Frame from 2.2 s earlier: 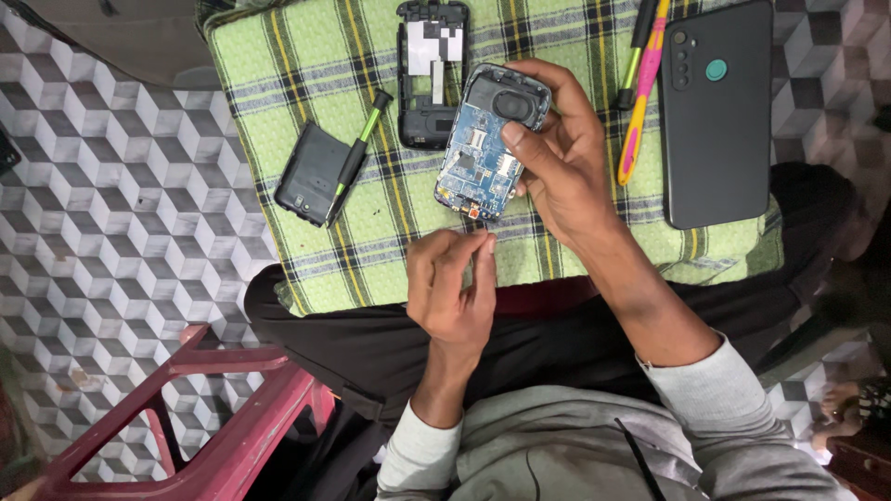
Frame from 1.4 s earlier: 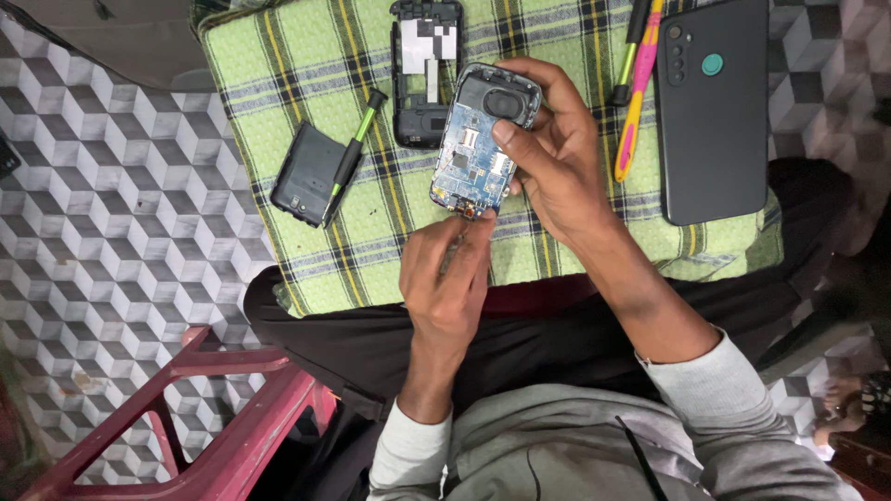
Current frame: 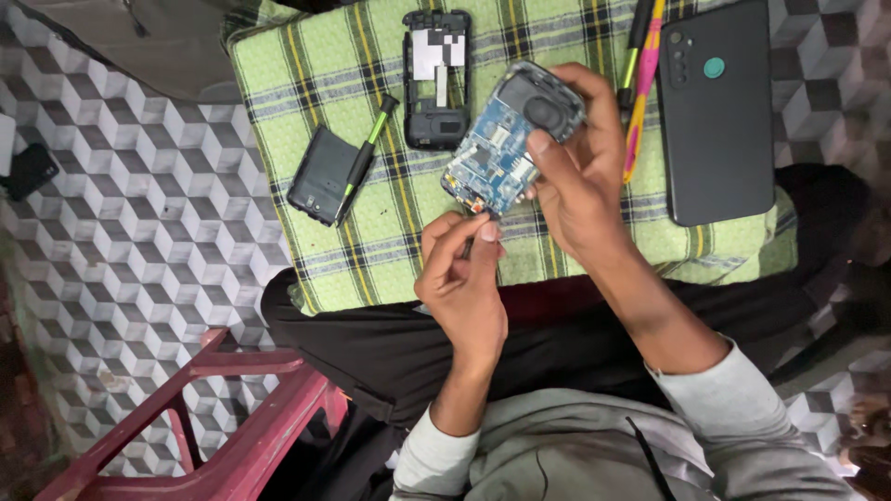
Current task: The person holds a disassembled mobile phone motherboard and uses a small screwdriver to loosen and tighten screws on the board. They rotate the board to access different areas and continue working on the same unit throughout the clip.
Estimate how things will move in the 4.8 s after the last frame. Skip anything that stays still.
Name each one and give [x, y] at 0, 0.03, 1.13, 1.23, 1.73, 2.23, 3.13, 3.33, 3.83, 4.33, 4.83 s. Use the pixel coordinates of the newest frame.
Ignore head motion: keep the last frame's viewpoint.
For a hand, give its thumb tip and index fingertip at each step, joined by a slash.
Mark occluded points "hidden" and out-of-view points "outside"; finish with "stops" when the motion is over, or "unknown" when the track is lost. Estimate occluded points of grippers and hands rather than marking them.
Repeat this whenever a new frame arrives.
opened phone with blue motherboard: [512, 139] [517, 143] [590, 220] [587, 221] [581, 219] [575, 222] [566, 223] [566, 223] [565, 220] [580, 203] [583, 206]
left hand: [493, 230]/[486, 217] [492, 231]/[485, 218] [504, 291]/[501, 282] [504, 292]/[501, 282] [493, 300]/[493, 281] [488, 287]/[494, 271] [496, 286]/[502, 276] [498, 286]/[501, 276] [478, 285]/[499, 270] [473, 268]/[485, 261] [489, 292]/[499, 273]
right hand: [535, 140]/[554, 77] [540, 143]/[559, 78] [601, 251]/[682, 207] [598, 250]/[677, 202] [598, 246]/[673, 198] [589, 245]/[659, 196] [583, 243]/[649, 195] [581, 248]/[646, 199] [582, 238]/[646, 192] [599, 216]/[658, 169] [595, 226]/[665, 181]

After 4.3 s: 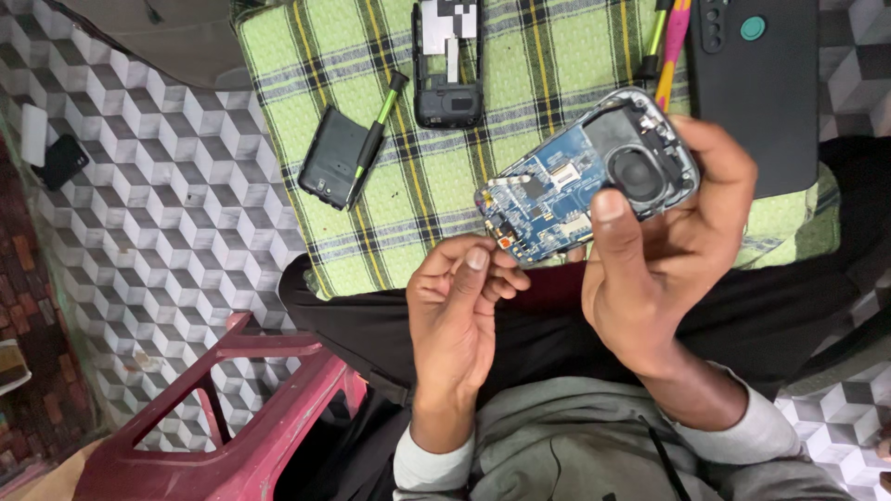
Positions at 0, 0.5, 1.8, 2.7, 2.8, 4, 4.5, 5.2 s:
opened phone with blue motherboard: [588, 181] [591, 185] [584, 190] [573, 191] [574, 191] [575, 163] [581, 144] [566, 148]
left hand: [477, 253]/[491, 245] [492, 278]/[503, 257] [501, 275]/[498, 256] [507, 260]/[503, 251] [508, 258]/[504, 248] [476, 224]/[472, 210] [431, 200]/[424, 187] [384, 161]/[360, 130]
right hand: [608, 195]/[677, 140] [604, 207]/[685, 154] [597, 211]/[679, 159] [583, 208]/[662, 161] [580, 210]/[657, 161] [583, 184]/[649, 147] [589, 148]/[643, 108] [577, 147]/[623, 97]

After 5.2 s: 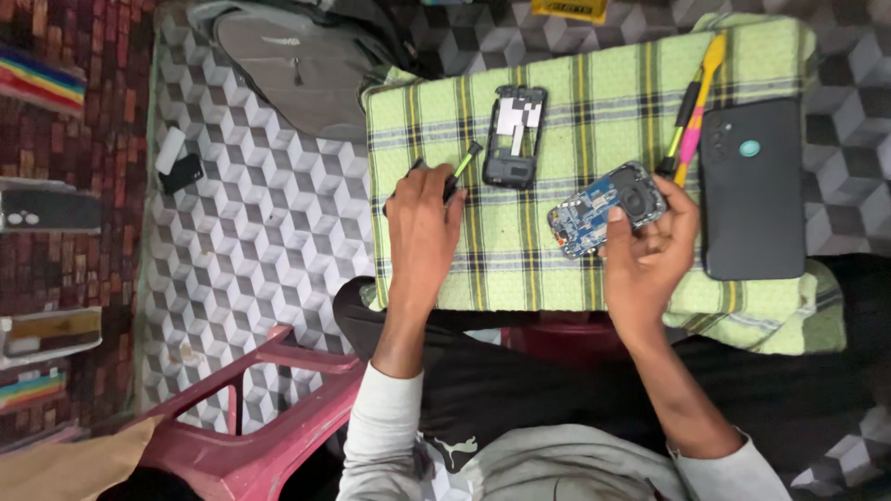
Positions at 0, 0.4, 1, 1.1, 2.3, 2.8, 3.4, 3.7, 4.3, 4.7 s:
opened phone with blue motherboard: [606, 210] [606, 211] [607, 210] [607, 210] [603, 209] [604, 211] [587, 206] stops
green and black screwdriver: [454, 175] [411, 174] [434, 227] [435, 226] [443, 226] [443, 227] [451, 230] [474, 232] stops
left hand: [459, 195]/[448, 169] [420, 186]/[412, 176] [444, 233]/[388, 210] [445, 232]/[389, 209] [452, 233]/[398, 207] [452, 233]/[398, 209] [461, 235]/[407, 208] [485, 239]/[431, 206] [493, 236]/[437, 202] [496, 236]/[440, 203]
right hand: [615, 210]/[656, 179] [614, 212]/[653, 180] [616, 210]/[657, 180] [616, 210]/[657, 180] [613, 210]/[653, 181] [613, 211]/[651, 182] [586, 220]/[640, 166] [578, 220]/[633, 163] [582, 218]/[630, 170] [585, 220]/[627, 172]

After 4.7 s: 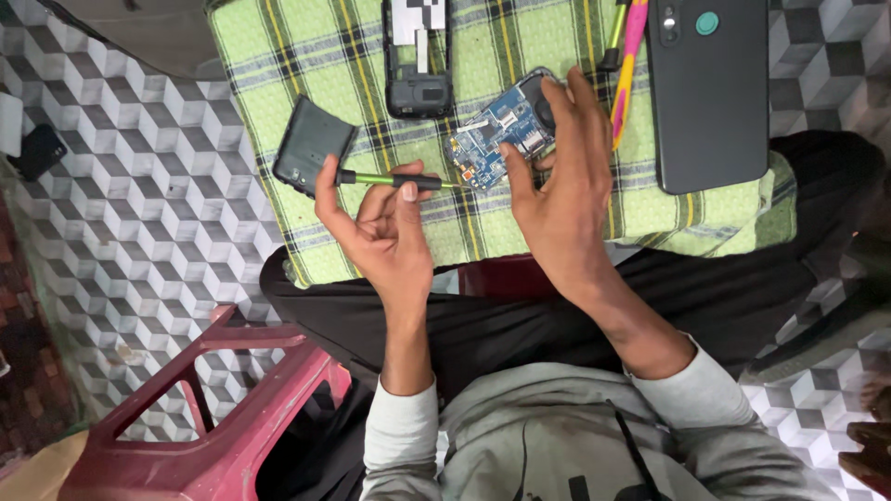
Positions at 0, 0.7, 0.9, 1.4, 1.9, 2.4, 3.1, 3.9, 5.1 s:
opened phone with blue motherboard: [507, 129] [505, 128] [505, 131] [509, 131] [518, 125] [529, 121] stops
green and black screwdriver: [394, 180] [393, 179] [394, 180] [394, 181] [436, 209] [458, 214] [464, 216] [466, 222] [474, 231]
left hand: [411, 187]/[334, 159] [409, 185]/[331, 157] [409, 186]/[332, 159] [411, 187]/[333, 160] [447, 218]/[391, 215] [460, 212]/[429, 228] [469, 215]/[442, 231] [470, 218]/[445, 237] [477, 224]/[470, 253]
right hand: [510, 147]/[547, 79] [509, 147]/[545, 86] [507, 149]/[545, 85] [495, 179]/[528, 94] [501, 177]/[541, 90] [507, 178]/[553, 89] stops

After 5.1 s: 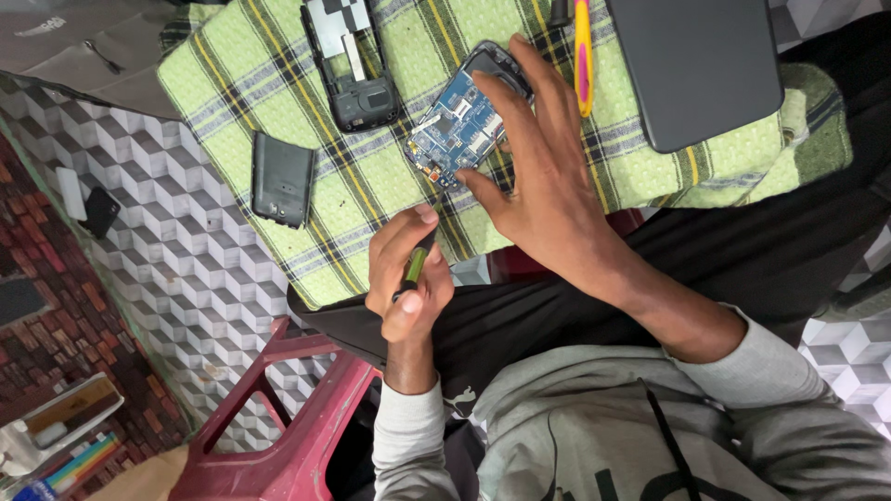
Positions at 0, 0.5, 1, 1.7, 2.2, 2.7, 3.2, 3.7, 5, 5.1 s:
green and black screwdriver: [422, 252] [423, 251] [396, 244] [384, 241] [384, 243] [381, 241] [353, 214] [353, 204] stops
left hand: [435, 237]/[407, 285] [436, 235]/[411, 285] [411, 237]/[353, 276] [400, 235]/[334, 271] [401, 239]/[334, 275] [397, 237]/[323, 263] [371, 214]/[282, 219] [369, 204]/[278, 198] stops
right hand: [464, 174]/[479, 80] [463, 175]/[478, 80] [463, 180]/[474, 82] [456, 193]/[475, 81] [456, 191]/[475, 81] [466, 178]/[472, 84] [464, 178]/[473, 84] [464, 180]/[473, 86] [457, 192]/[474, 84] [455, 191]/[474, 85]

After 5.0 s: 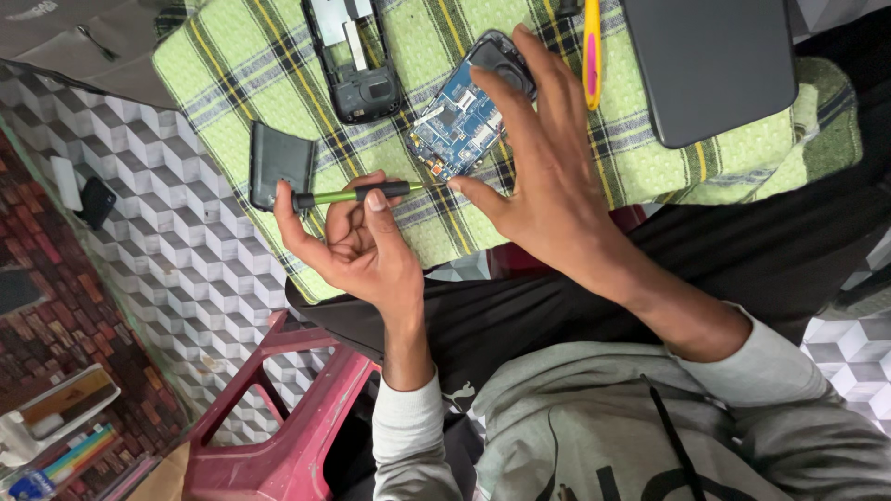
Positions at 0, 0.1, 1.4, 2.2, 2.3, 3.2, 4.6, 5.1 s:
green and black screwdriver: [356, 193] [357, 193] [348, 195] [346, 196] [346, 196] [373, 212] [358, 188] [356, 187]
left hand: [372, 194]/[281, 186] [372, 194]/[280, 186] [363, 195]/[269, 194] [359, 195]/[267, 195] [362, 195]/[268, 196] [394, 210]/[303, 216] [375, 190]/[284, 180] [373, 190]/[284, 177]
right hand: [461, 185]/[481, 74] [459, 185]/[481, 75] [457, 175]/[474, 67] [474, 155]/[486, 68] stops

